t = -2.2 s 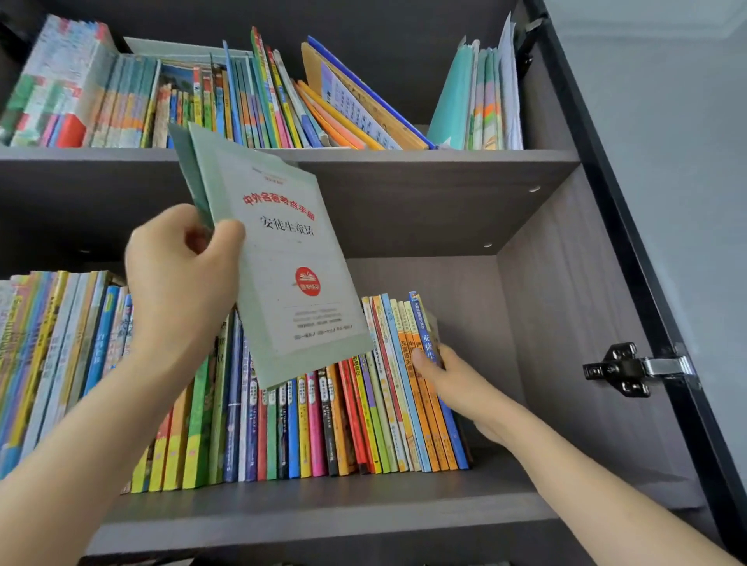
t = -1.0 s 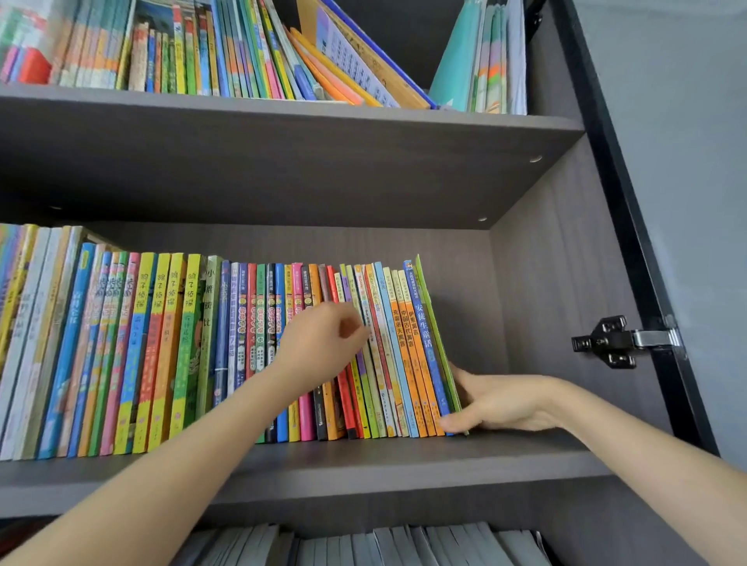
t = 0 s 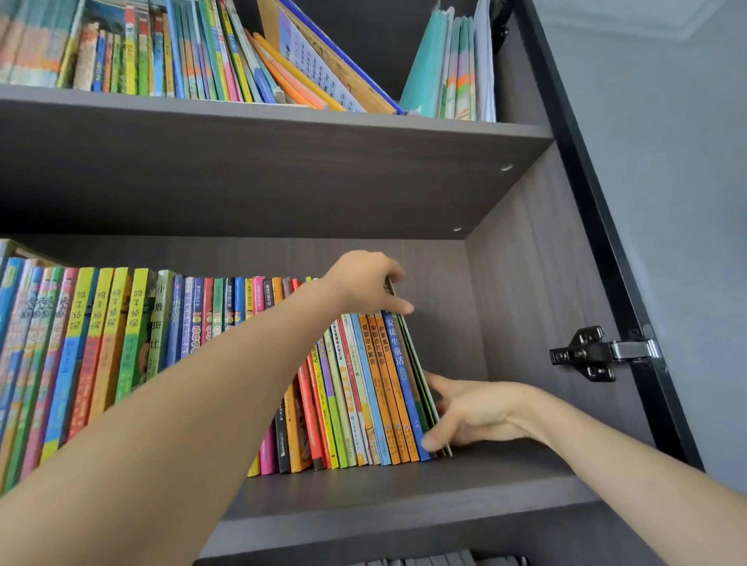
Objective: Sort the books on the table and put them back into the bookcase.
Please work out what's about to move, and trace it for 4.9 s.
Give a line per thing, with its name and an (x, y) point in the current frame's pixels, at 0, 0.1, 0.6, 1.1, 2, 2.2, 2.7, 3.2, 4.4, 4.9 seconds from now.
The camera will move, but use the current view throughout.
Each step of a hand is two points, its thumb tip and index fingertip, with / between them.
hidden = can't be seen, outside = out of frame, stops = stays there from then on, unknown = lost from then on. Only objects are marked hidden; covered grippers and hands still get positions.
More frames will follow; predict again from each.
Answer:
pale green booklet: (419, 368) (418, 368) (423, 387) (413, 364) (419, 364) (419, 364) hidden hidden hidden hidden
left hand: (417, 303)/(403, 269) (412, 316)/(393, 260) (413, 352)/(411, 295) (390, 421)/(417, 388) (332, 368)/(349, 333) (281, 359)/(289, 348) unknown
right hand: (428, 450)/(391, 376) (407, 436)/(390, 372) (396, 432)/(388, 376) (407, 435)/(381, 381) (395, 396)/(415, 328) (374, 350)/(385, 304) unknown

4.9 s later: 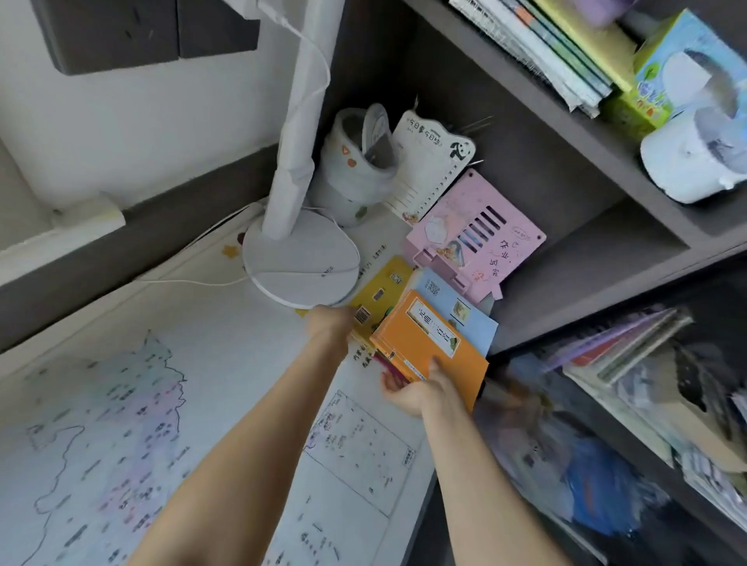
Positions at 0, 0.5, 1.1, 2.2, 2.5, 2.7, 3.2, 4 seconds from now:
stack of paperbacks with pink and blue covers: (449, 313) (435, 332) outside outside outside outside outside outside
yellow square comic books: (379, 301) (363, 322) outside outside outside stops
orange books with white title label: (430, 348) (423, 370) outside outside outside outside outside outside
left hand: (349, 317)/(346, 318) (343, 340)/(333, 343) outside unknown
right hand: (422, 347)/(395, 364) (405, 357)/(386, 376) outside outside outside outside outside outside

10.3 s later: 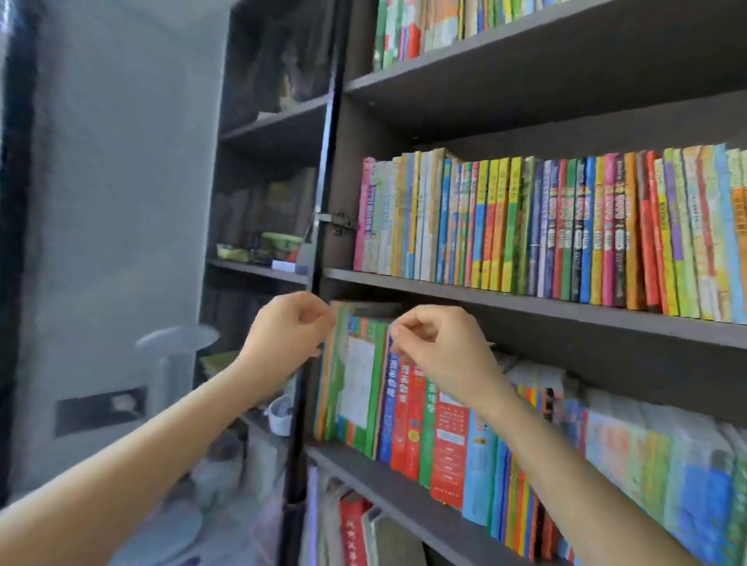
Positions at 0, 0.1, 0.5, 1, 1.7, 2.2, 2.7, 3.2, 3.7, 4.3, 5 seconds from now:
left hand: (329, 318)/(334, 324) (249, 341)/(255, 346) outside unknown
right hand: (393, 329)/(387, 345) (311, 347)/(306, 366) outside outside outside outside outside outside outside outside outside

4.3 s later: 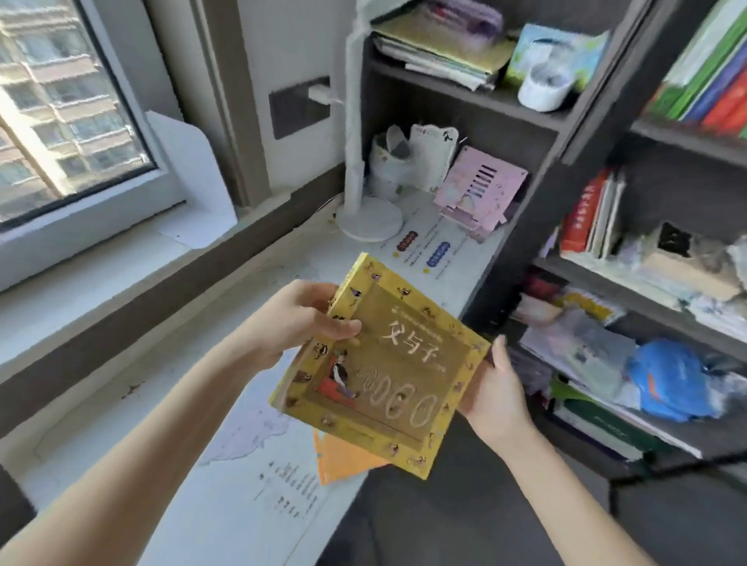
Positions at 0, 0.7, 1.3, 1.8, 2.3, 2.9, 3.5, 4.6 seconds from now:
yellow square comic books: (383, 364) outside hidden outside outside outside outside outside
left hand: (361, 331)/(364, 316) outside unknown

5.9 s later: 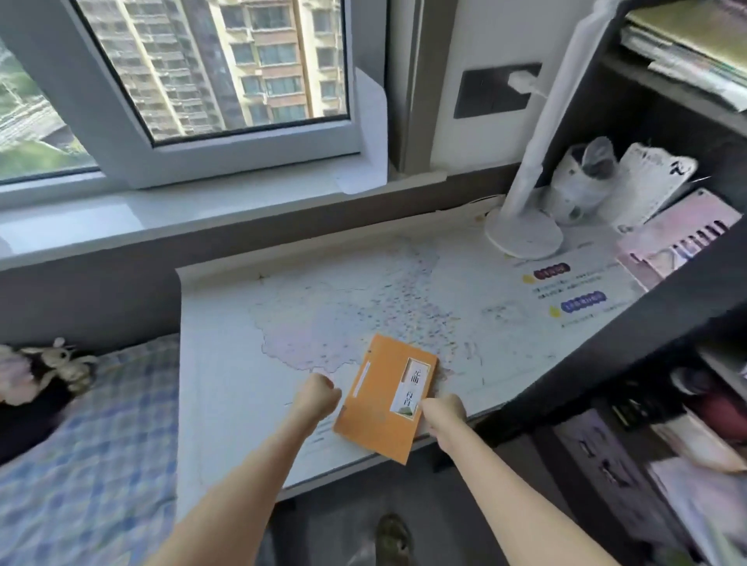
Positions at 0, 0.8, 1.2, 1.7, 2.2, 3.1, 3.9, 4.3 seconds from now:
orange books with white title label: (388, 397) (392, 356) (422, 373) hidden hidden hidden hidden hidden
left hand: (329, 396)/(327, 395) (369, 349)/(371, 334) (400, 357)/(409, 342) unknown
right hand: (426, 409)/(424, 406) (403, 370)/(409, 360) (445, 379)/(463, 370) unknown

